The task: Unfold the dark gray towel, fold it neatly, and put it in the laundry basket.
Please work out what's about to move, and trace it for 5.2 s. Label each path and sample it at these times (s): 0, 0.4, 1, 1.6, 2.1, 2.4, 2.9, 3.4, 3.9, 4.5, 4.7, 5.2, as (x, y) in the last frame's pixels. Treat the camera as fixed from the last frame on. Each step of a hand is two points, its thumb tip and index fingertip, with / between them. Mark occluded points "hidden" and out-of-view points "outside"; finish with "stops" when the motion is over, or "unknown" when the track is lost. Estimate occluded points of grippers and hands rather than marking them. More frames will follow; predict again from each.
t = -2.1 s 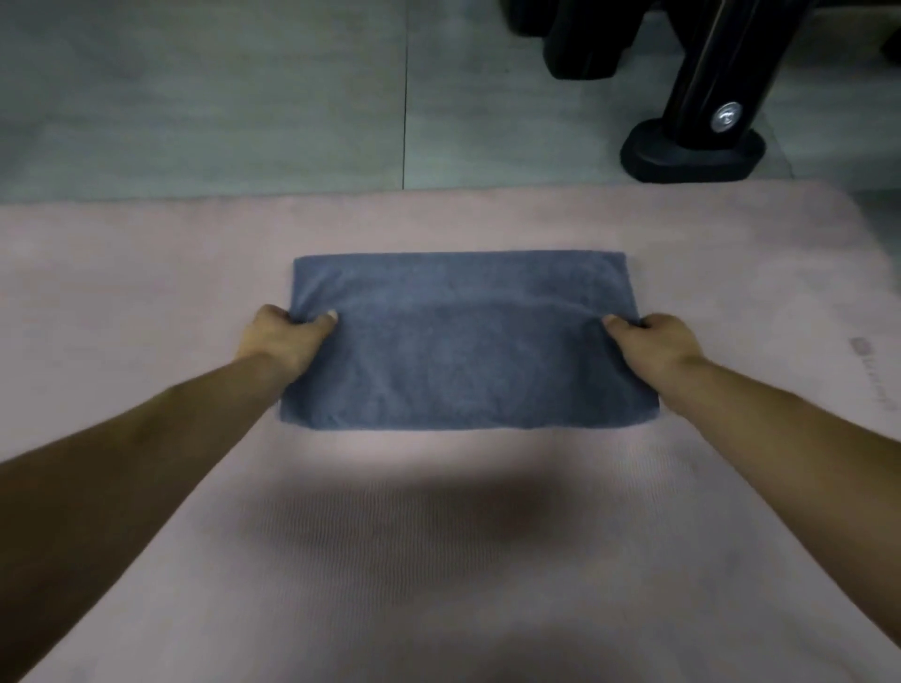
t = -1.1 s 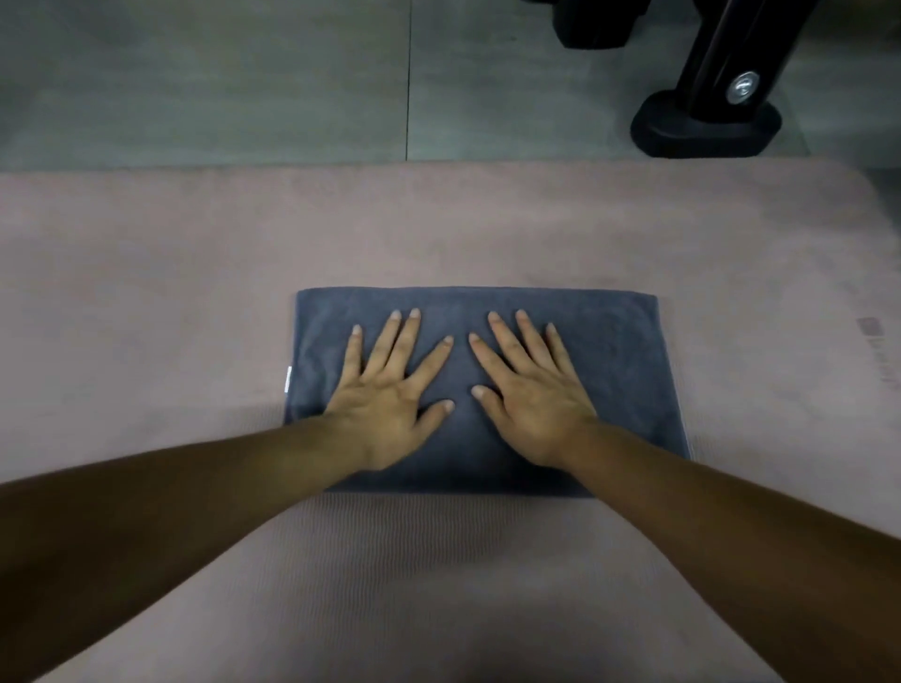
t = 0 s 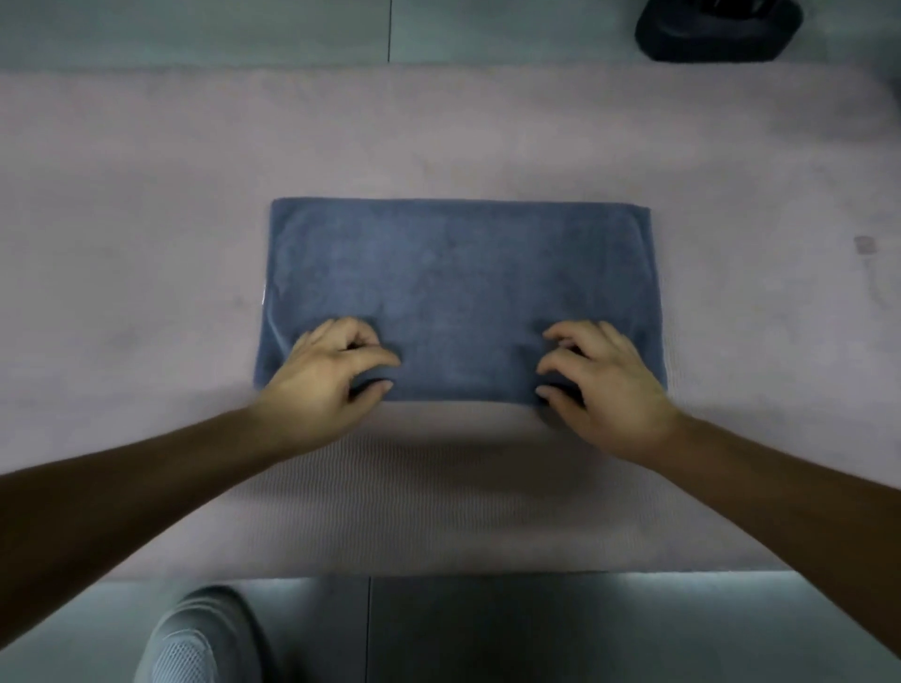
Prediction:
dark gray towel: (460, 299) (460, 299) (459, 278) (466, 243) (463, 239) (463, 239) (463, 239) (477, 241) (507, 226) (531, 238) (530, 237) (534, 253)
left hand: (387, 383)/(393, 366) (390, 416)/(385, 381) (379, 373)/(379, 355) (377, 199)/(379, 196) (441, 246)/(441, 205) (407, 248)/(392, 194) (313, 242)/(299, 197) (308, 245)/(299, 261) (441, 253)/(449, 202) (448, 220)/(426, 226) (461, 221)/(444, 235) (483, 257)/(449, 200)
right hand: (543, 391)/(548, 375) (547, 401)/(555, 386) (558, 308)/(565, 319) (526, 194)/(537, 189) (491, 236)/(498, 186) (501, 239)/(506, 191) (512, 238)/(526, 187) (371, 277)/(367, 235) (441, 258)/(459, 162) (513, 271)/(507, 228) (494, 279)/(478, 233) (529, 245)/(537, 222)

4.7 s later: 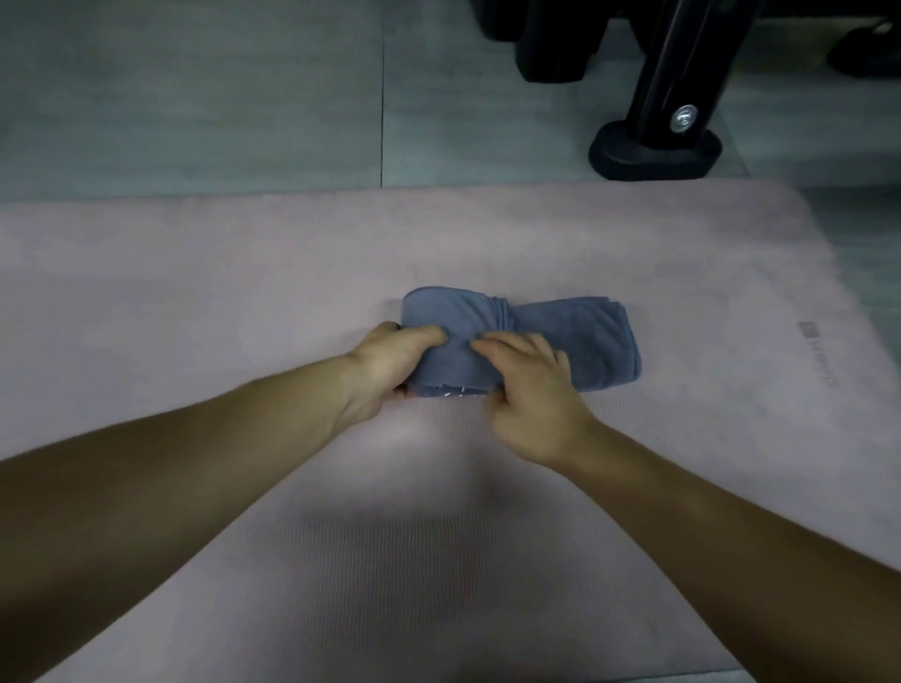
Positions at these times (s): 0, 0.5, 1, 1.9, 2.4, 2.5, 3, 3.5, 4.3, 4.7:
dark gray towel: (515, 338) (520, 354) (525, 380) (428, 423) hidden hidden hidden hidden hidden outside
left hand: (454, 333)/(437, 340) (476, 370)/(442, 315) (540, 358)/(484, 341) (405, 362)/(445, 393) unknown
right hand: (487, 386)/(469, 342) (516, 359)/(521, 334) (548, 365)/(560, 389) (469, 388)/(490, 374) unknown

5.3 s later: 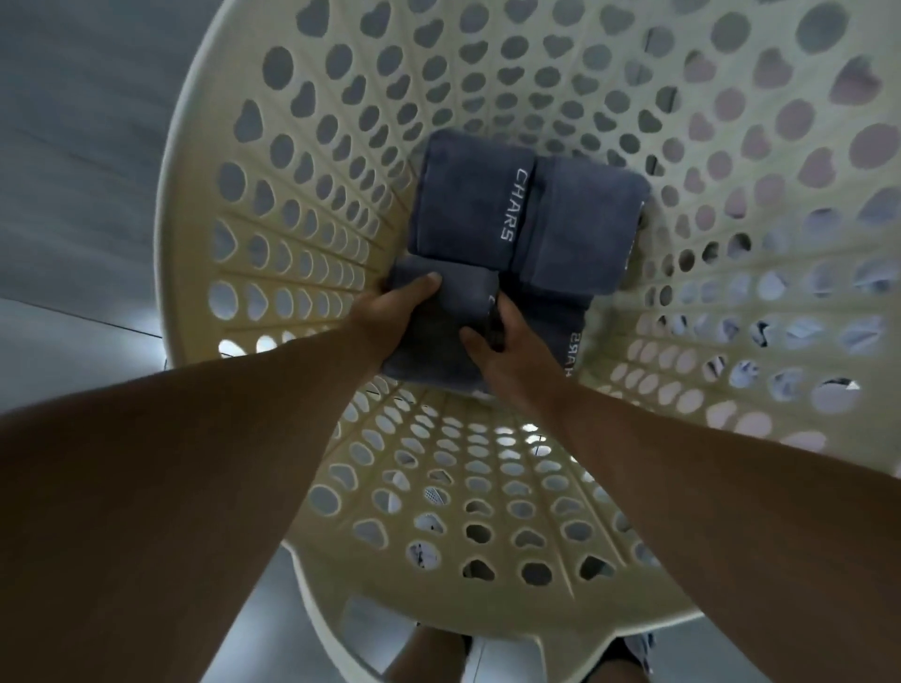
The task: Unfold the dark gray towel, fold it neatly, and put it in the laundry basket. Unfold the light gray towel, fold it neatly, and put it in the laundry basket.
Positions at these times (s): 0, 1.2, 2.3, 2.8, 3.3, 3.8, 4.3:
light gray towel: (851, 304) (851, 304) (851, 304) (806, 318) outside outside hidden
left hand: (440, 276)/(428, 284) (480, 244)/(465, 259) (878, 304)/(813, 242) (826, 259)/(779, 269) outside unknown
right hand: (460, 330)/(478, 287) (634, 372)/(630, 332) outside (858, 250)/(866, 265) outside unknown

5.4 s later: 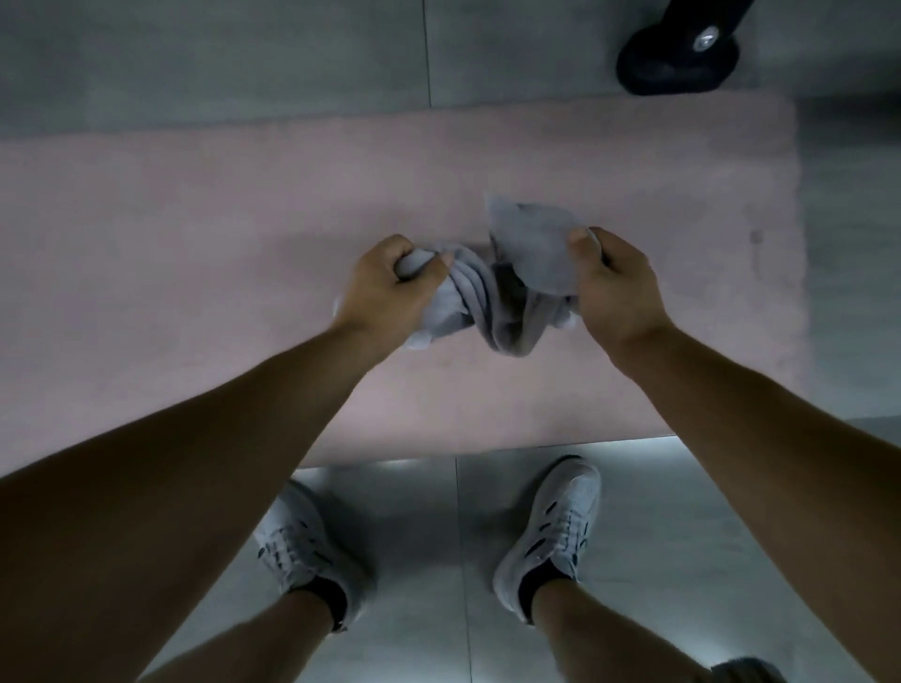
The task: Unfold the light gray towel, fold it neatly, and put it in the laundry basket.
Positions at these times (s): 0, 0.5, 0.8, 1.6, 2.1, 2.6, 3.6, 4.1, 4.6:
light gray towel: (486, 289) (446, 307) (440, 299) (430, 309) (420, 289) (271, 307) (203, 322) (203, 331) (206, 324)
left hand: (444, 253)/(419, 278) (467, 217)/(465, 222) (423, 193)/(431, 187) (359, 223)/(359, 222) (312, 227)/(313, 228) (113, 356)/(113, 368) (107, 362)/(95, 346) (198, 298)/(194, 298) (274, 306)/(276, 297)
right hand: (575, 228)/(556, 250) (521, 214)/(513, 244) (488, 250)/(491, 260) (534, 330)/(538, 315) (529, 194)/(533, 210) (209, 136)/(205, 140) (111, 249)/(106, 208) (243, 321)/(253, 320) (276, 302)/(281, 299)

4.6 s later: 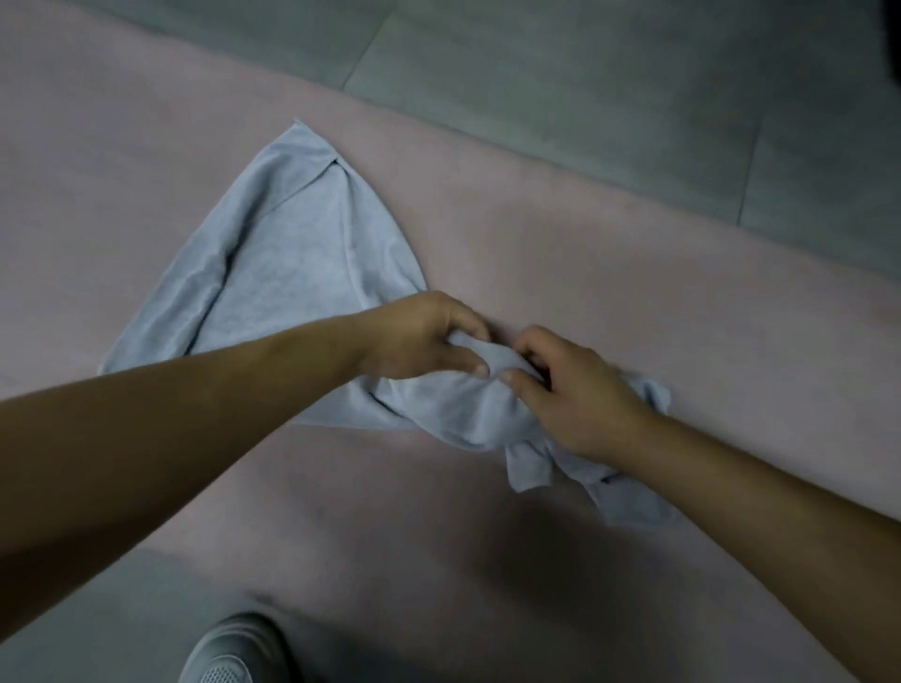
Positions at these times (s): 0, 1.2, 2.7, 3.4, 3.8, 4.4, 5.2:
light gray towel: (387, 352) (491, 361) (632, 328) (612, 349) (618, 370) (644, 412) (614, 401)
left hand: (492, 372)/(490, 360) (687, 336)/(652, 335) (814, 356)/(806, 319) (772, 422)/(722, 394) (763, 437)/(715, 396) (767, 487)/(734, 403) (722, 388)/(701, 335)
right hand: (505, 368)/(516, 368) (730, 369)/(734, 378) outside outside outside outside (880, 502)/(852, 468)

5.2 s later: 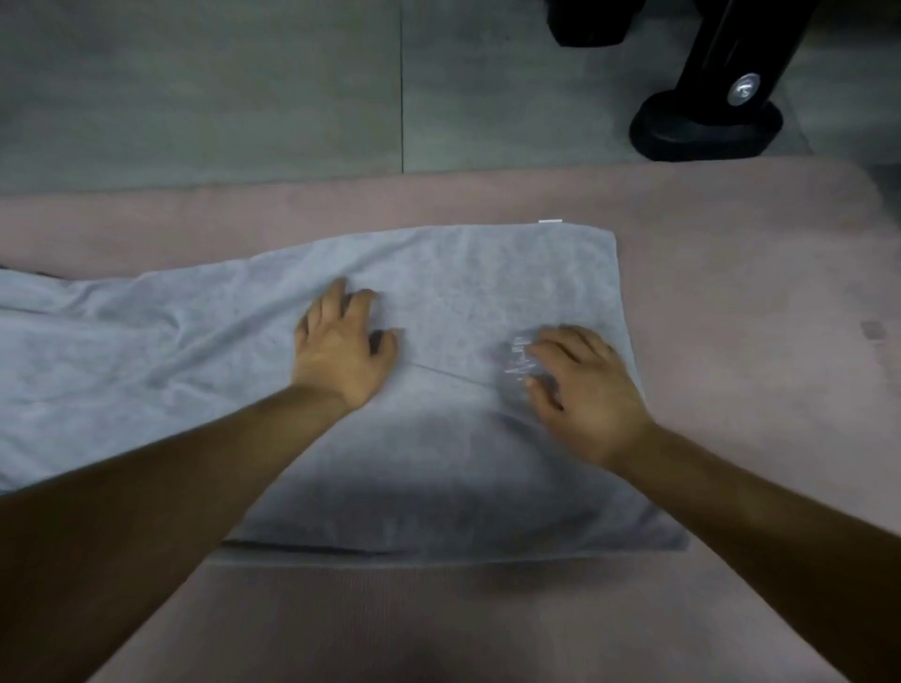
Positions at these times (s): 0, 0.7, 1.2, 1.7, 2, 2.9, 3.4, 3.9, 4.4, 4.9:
light gray towel: (289, 387) (282, 404) (264, 402) (224, 394) (190, 390) (175, 404) (143, 401) (144, 399) (106, 400) (64, 418)
left hand: (391, 331)/(367, 290) (289, 249)/(283, 251) (294, 235)/(275, 216) (240, 234)/(233, 229) (185, 240)/(172, 245) (88, 241)/(70, 244) outside outside outside outside
right hand: (534, 376)/(532, 352) (512, 230)/(517, 230) (438, 249)/(450, 220) (305, 288)/(337, 243) (307, 290)/(341, 246) (114, 311)/(134, 259) (71, 331)/(110, 267) (54, 329)/(54, 264) (7, 348)/(24, 305) outside

